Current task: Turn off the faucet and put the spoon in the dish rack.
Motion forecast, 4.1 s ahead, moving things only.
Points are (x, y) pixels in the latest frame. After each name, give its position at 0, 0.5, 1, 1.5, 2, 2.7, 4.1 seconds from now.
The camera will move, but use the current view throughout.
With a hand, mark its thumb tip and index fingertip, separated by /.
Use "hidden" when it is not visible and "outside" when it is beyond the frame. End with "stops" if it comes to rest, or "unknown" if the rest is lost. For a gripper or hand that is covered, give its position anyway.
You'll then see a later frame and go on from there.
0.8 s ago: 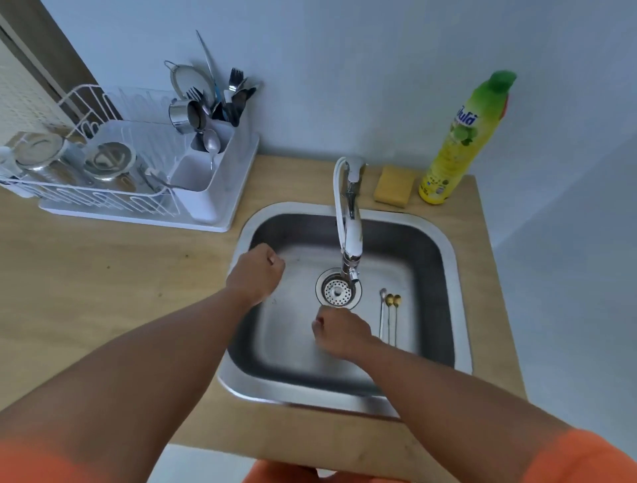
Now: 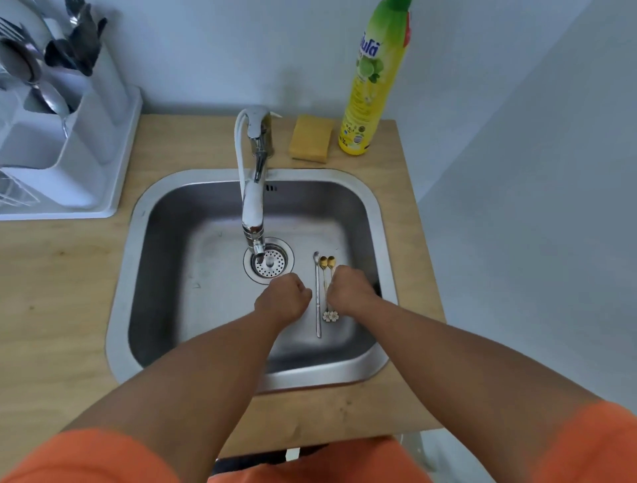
long silver spoon: (317, 295) (317, 295) (312, 297) (255, 320) (156, 256) outside hidden
gold spoon with flower handle: (325, 288) (325, 288) (325, 288) (322, 293) (262, 307) (130, 226) hidden
left hand: (307, 289)/(302, 294) (316, 280)/(307, 285) (312, 292)/(307, 294) (258, 302)/(256, 298) (166, 247)/(159, 254) outside (56, 252)/(40, 241)
right hand: (337, 289)/(336, 289) (330, 280)/(336, 279) (328, 286)/(332, 281) (326, 288)/(328, 289) (262, 307)/(268, 306) (134, 229)/(146, 228) (44, 177)/(96, 163)

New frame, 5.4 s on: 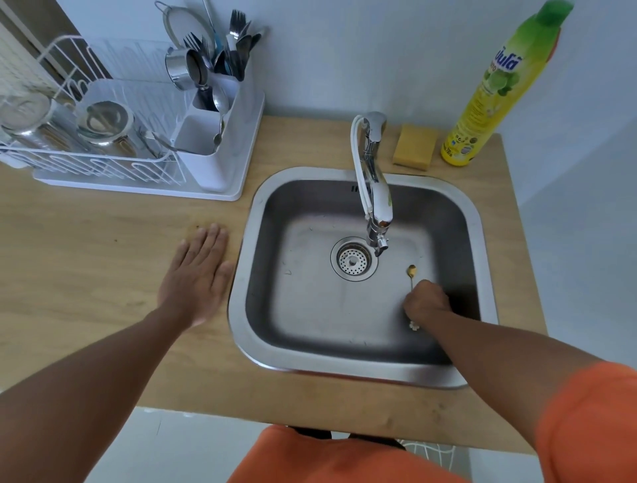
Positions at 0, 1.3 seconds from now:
gold spoon with flower handle: (412, 297) (190, 56)
right hand: (416, 298)/(416, 302) (186, 64)/(190, 70)

